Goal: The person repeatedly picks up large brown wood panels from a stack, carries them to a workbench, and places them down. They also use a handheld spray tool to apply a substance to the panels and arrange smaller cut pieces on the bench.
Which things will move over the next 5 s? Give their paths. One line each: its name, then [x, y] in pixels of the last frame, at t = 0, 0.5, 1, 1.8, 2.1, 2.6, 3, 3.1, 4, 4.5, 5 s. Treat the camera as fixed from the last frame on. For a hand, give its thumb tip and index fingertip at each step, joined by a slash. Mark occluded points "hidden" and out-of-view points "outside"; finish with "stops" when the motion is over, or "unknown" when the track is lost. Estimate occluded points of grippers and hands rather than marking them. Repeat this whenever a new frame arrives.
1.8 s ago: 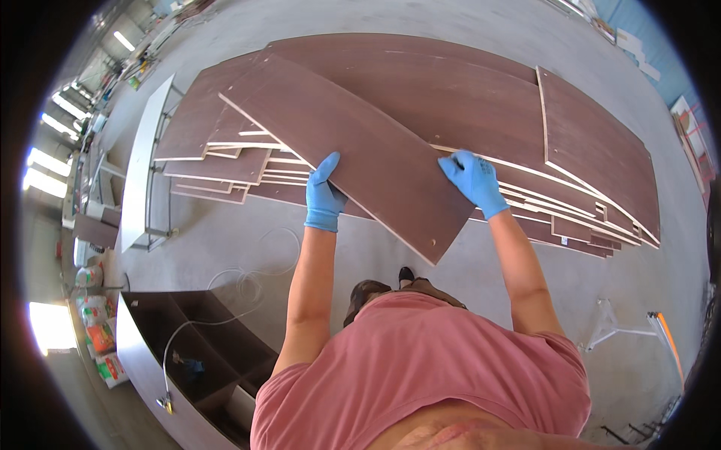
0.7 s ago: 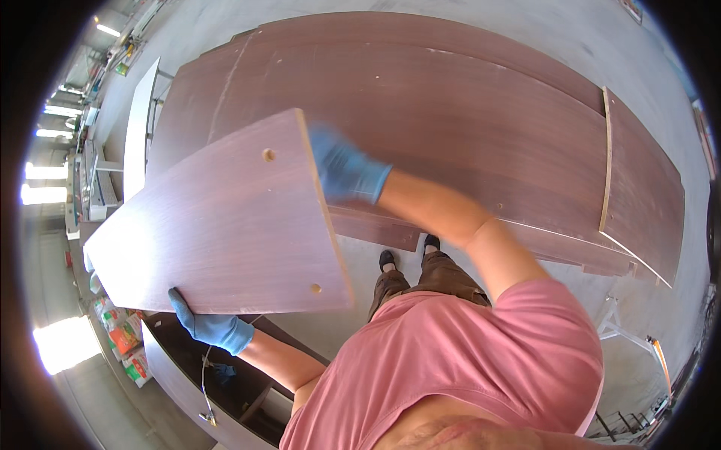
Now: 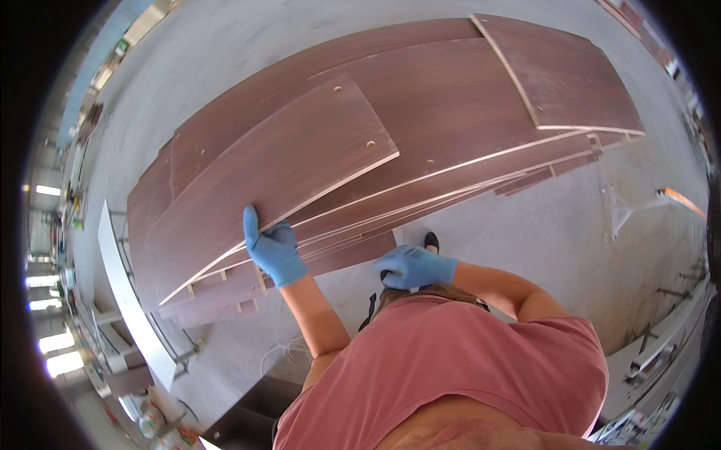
long narrow brown wood panel: [265, 174] [365, 106] [401, 108] [375, 73] [394, 62] [370, 85] stops
small brown wood panel: hidden hidden hidden hidden hidden hidden hidden [665, 377] [665, 377] [639, 393] [629, 398]
left hand: [246, 214]/[248, 207] [377, 134]/[363, 117] [408, 113]/[408, 113] [392, 75]/[397, 80] [427, 81]/[426, 95] [579, 232]/[573, 229] [523, 245]/[515, 250] [515, 247]/[508, 252] [549, 307]/[547, 308] [551, 320]/[548, 319] [568, 332]/[562, 331]
right hand: [390, 282]/[380, 273] [493, 266]/[489, 257] [525, 274]/[524, 269] [519, 268]/[515, 263] [523, 279]/[522, 273] [565, 337]/[563, 333] [572, 353]/[570, 352] [582, 359]/[579, 358] [618, 395]/[615, 391] [630, 393]/[625, 390] [611, 401]/[611, 399]

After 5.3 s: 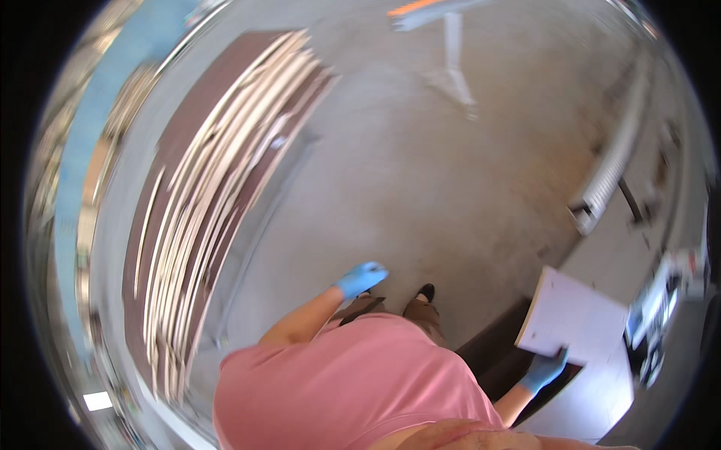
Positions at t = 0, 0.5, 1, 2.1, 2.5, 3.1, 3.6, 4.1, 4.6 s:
small brown wood panel: [577, 321] [247, 261] [145, 264] [137, 260] [145, 250] stops
left hand: [385, 274]/[384, 275] [264, 278]/[279, 269] [165, 295]/[168, 287] [134, 289]/[134, 291] [151, 262]/[141, 255] [146, 260]/[141, 253] [171, 186]/[167, 175] [188, 182]/[178, 166] [183, 160]/[175, 154]
right hand: [566, 345]/[563, 333] [322, 263]/[322, 261] [184, 268]/[191, 269] [158, 212]/[153, 204] [155, 221]/[152, 208] [157, 229]/[152, 216] [265, 273]/[276, 267] [264, 257]/[278, 255] [260, 244]/[273, 245]

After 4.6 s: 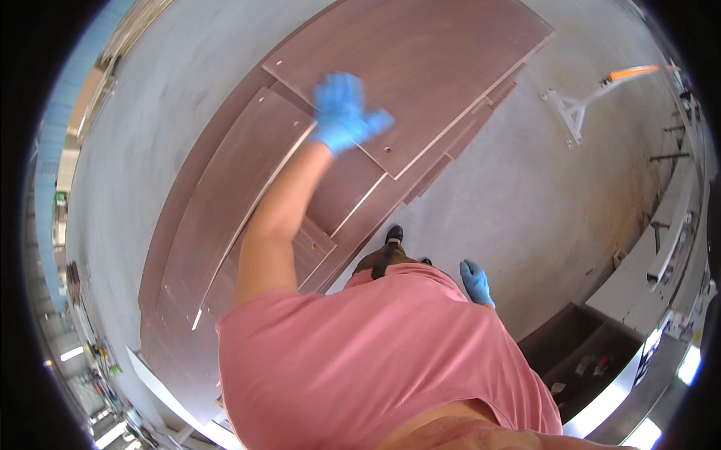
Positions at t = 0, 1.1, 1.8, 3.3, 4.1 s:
long narrow brown wood panel: [225, 191] [223, 204] [218, 208] stops
left hand: [384, 112]/[359, 91] [197, 310]/[187, 317] [214, 274]/[194, 273] [265, 204]/[238, 184] [286, 51]/[264, 49]
right hand: [462, 263]/[466, 260] [278, 148]/[279, 120] [283, 288]/[261, 278] [431, 114]/[443, 100] [373, 153]/[362, 154]

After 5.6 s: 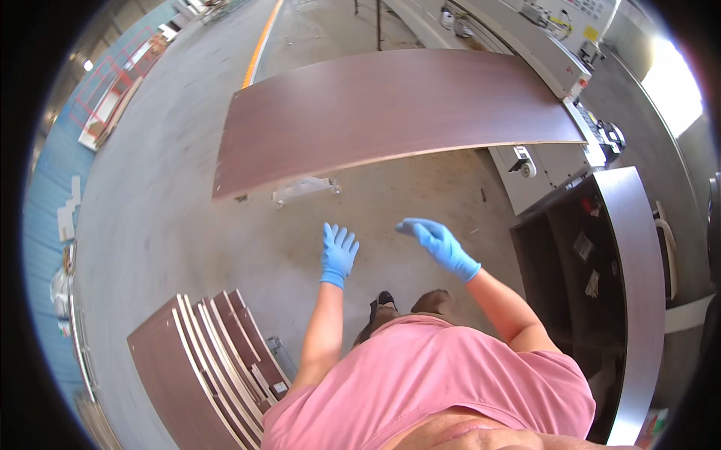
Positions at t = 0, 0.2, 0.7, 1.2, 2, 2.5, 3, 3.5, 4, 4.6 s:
large wide brown wood panel: [394, 109] [419, 115] [444, 131] [448, 152] [409, 261] [390, 323] outside outside outside outside
left hand: [322, 231]/[337, 227] [345, 185]/[360, 182] [355, 233]/[356, 229] [346, 274]/[346, 269] [334, 343]/[330, 334] [343, 412]/[336, 399] outside outside outside outside
right hand: [415, 232]/[402, 227] [463, 172]/[453, 168] [482, 100]/[486, 96] [493, 101]/[504, 112] [517, 123]/[524, 132] [480, 111]/[485, 109] [328, 149]/[346, 140] [143, 323]/[146, 297] [154, 436]/[147, 420] [171, 438]/[165, 421]

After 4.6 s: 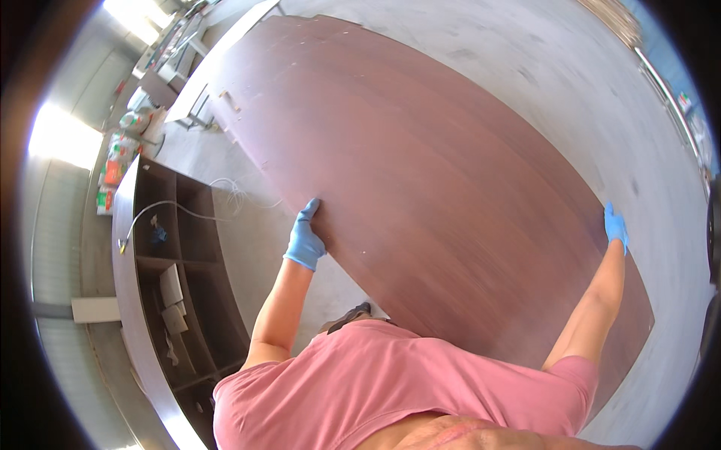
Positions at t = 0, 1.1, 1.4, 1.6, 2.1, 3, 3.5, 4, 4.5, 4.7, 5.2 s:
large wide brown wood panel: [451, 214] [302, 100] stops
yellow spray gun with hose: [122, 244] [122, 244] [122, 244] [122, 244] [120, 227] [182, 101] [204, 73] [227, 72] [212, 93] [208, 99] [208, 99]
left hand: [317, 200]/[325, 197] [179, 230]/[183, 229] [140, 239]/[141, 247] [130, 241]/[134, 254] [131, 230]/[133, 234] [206, 102]/[215, 104] [238, 89]/[241, 92] [234, 90]/[237, 95] [232, 91]/[236, 96] [232, 91]/[236, 96] [221, 98]/[226, 104]
right hand: [610, 202]/[616, 217] [223, 171]/[216, 156] [183, 172]/[179, 163] [170, 176]/[166, 169] [151, 184]/[151, 176] [191, 106]/[199, 102] [211, 79]/[216, 81] [241, 78]/[248, 79] [222, 103]/[227, 106] stops

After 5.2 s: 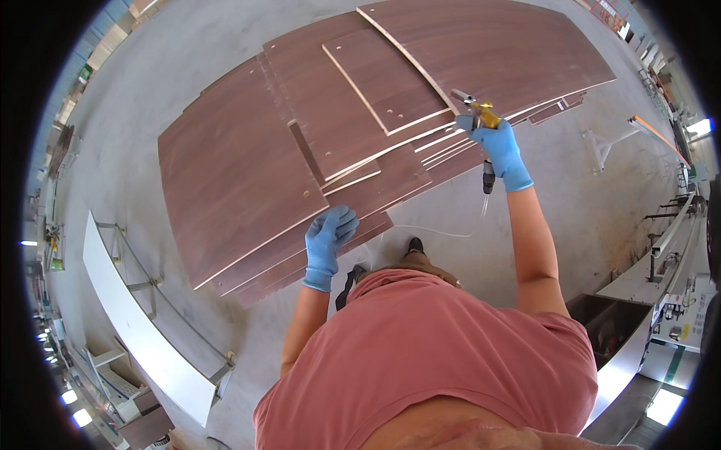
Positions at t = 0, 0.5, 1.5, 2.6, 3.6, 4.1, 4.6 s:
yellow spray gun with hose: [484, 116] [498, 61] [542, 81] [611, 72] [614, 60] [612, 54] [617, 106]
left hand: [333, 210]/[345, 208] [421, 142]/[421, 135] [473, 114]/[471, 98] [479, 81]/[470, 73] [530, 43]/[524, 41] [573, 53]/[570, 44] [574, 52]/[570, 43]
right hand: [464, 124]/[466, 120] [478, 71]/[474, 78] [533, 93]/[533, 90] [605, 75]/[605, 75] [605, 60]/[603, 62] [606, 57]/[602, 57] [606, 107]/[603, 106]

